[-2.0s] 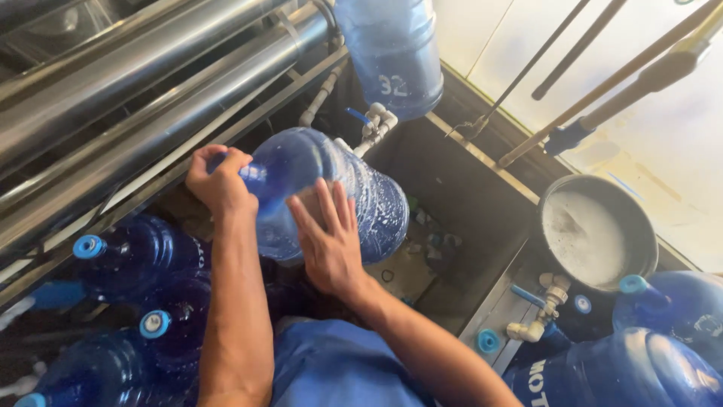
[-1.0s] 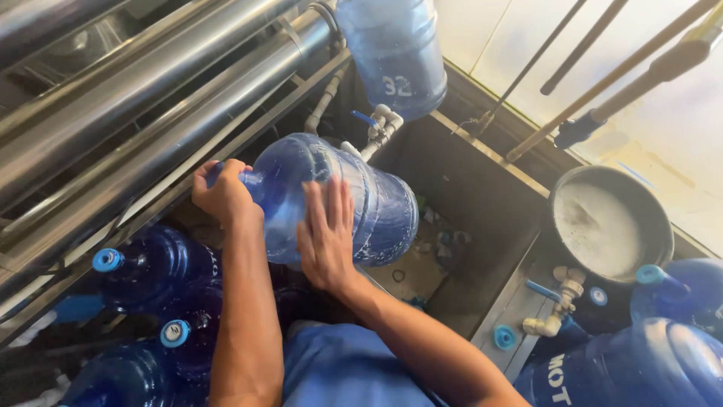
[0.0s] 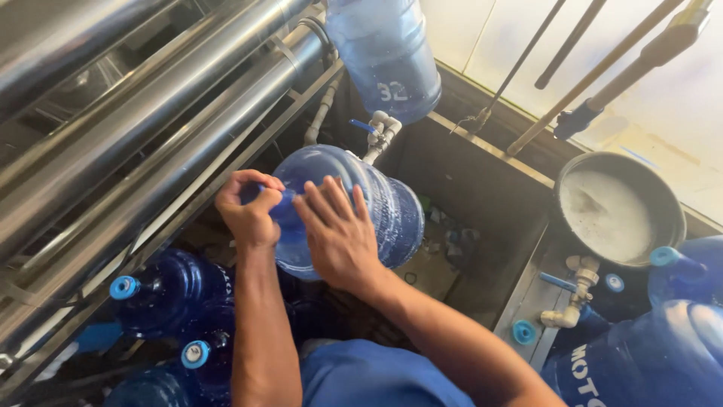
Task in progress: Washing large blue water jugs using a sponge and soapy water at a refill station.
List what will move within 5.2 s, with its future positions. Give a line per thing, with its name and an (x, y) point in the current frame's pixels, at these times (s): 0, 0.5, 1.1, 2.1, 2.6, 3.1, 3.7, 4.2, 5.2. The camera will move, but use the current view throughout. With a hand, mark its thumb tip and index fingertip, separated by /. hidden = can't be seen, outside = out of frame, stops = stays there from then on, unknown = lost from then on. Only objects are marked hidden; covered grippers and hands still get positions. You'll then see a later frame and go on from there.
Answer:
large soapy blue water jug: (339, 213) (324, 217) (334, 213) (350, 255) (390, 252) (400, 242) (417, 234) (404, 243) (334, 197)
left hand: (279, 193)/(267, 182) (241, 202)/(217, 187) (280, 199)/(257, 186) (276, 255)/(265, 215) (361, 270)/(352, 234) (393, 244)/(393, 214) (386, 199)/(370, 185) (362, 219)/(345, 206) (239, 166)/(239, 169)
right hand: (310, 223)/(296, 197) (392, 193)/(393, 180) (294, 194)/(286, 175) (433, 282)/(425, 282) (441, 299)/(432, 297) (452, 287)/(448, 294) (492, 269)/(473, 269) (409, 232)/(409, 204) (392, 236)/(415, 218)

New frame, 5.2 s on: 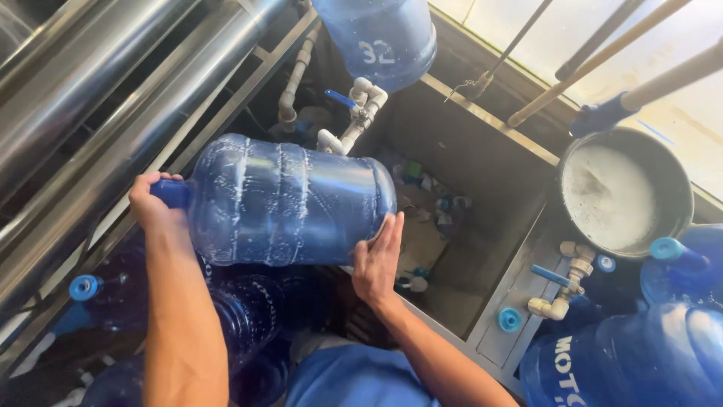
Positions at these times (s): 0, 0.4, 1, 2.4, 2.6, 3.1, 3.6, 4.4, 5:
large soapy blue water jug: (288, 203) (281, 199) (268, 198) (261, 193) (263, 192) (265, 196) (288, 192) (293, 204) (206, 305)
thin brownish sponge pad: hidden hidden hidden (354, 232) (367, 159) hidden hidden hidden hidden
left hand: (163, 175)/(165, 178) (181, 151)/(188, 155) (174, 163)/(179, 169) (167, 166)/(170, 164) (172, 163)/(175, 164) (174, 166)/(172, 170) (200, 143)/(204, 147) (144, 175)/(131, 181) outside
right hand: (362, 243)/(388, 222) (369, 155)/(359, 146) (373, 192)/(364, 181) (365, 203)/(356, 193) (380, 143)/(359, 155) (367, 217)/(344, 220) (392, 138)/(381, 144) (417, 206)/(399, 220) (370, 234)/(372, 238)

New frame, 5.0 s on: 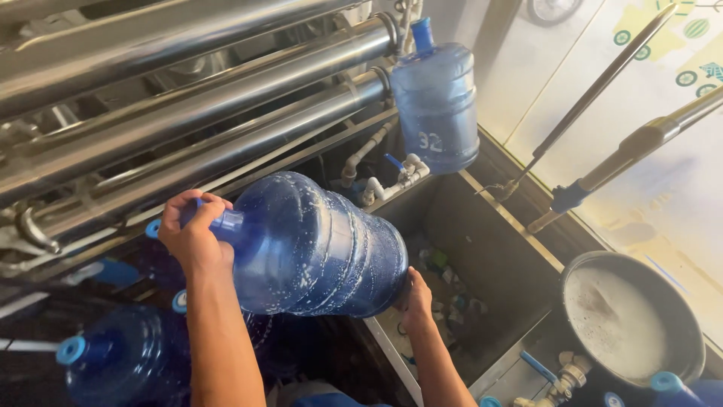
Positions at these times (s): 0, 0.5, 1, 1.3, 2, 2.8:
large soapy blue water jug: (314, 249) (227, 277) (117, 334) (5, 397) outside outside
left hand: (224, 204)/(200, 196) (107, 262)/(68, 252) outside outside unknown
right hand: (406, 265)/(404, 273) (347, 274)/(349, 281) (276, 303)/(276, 318) (214, 332)/(211, 348) (94, 397)/(95, 406) (169, 394)/(166, 403)

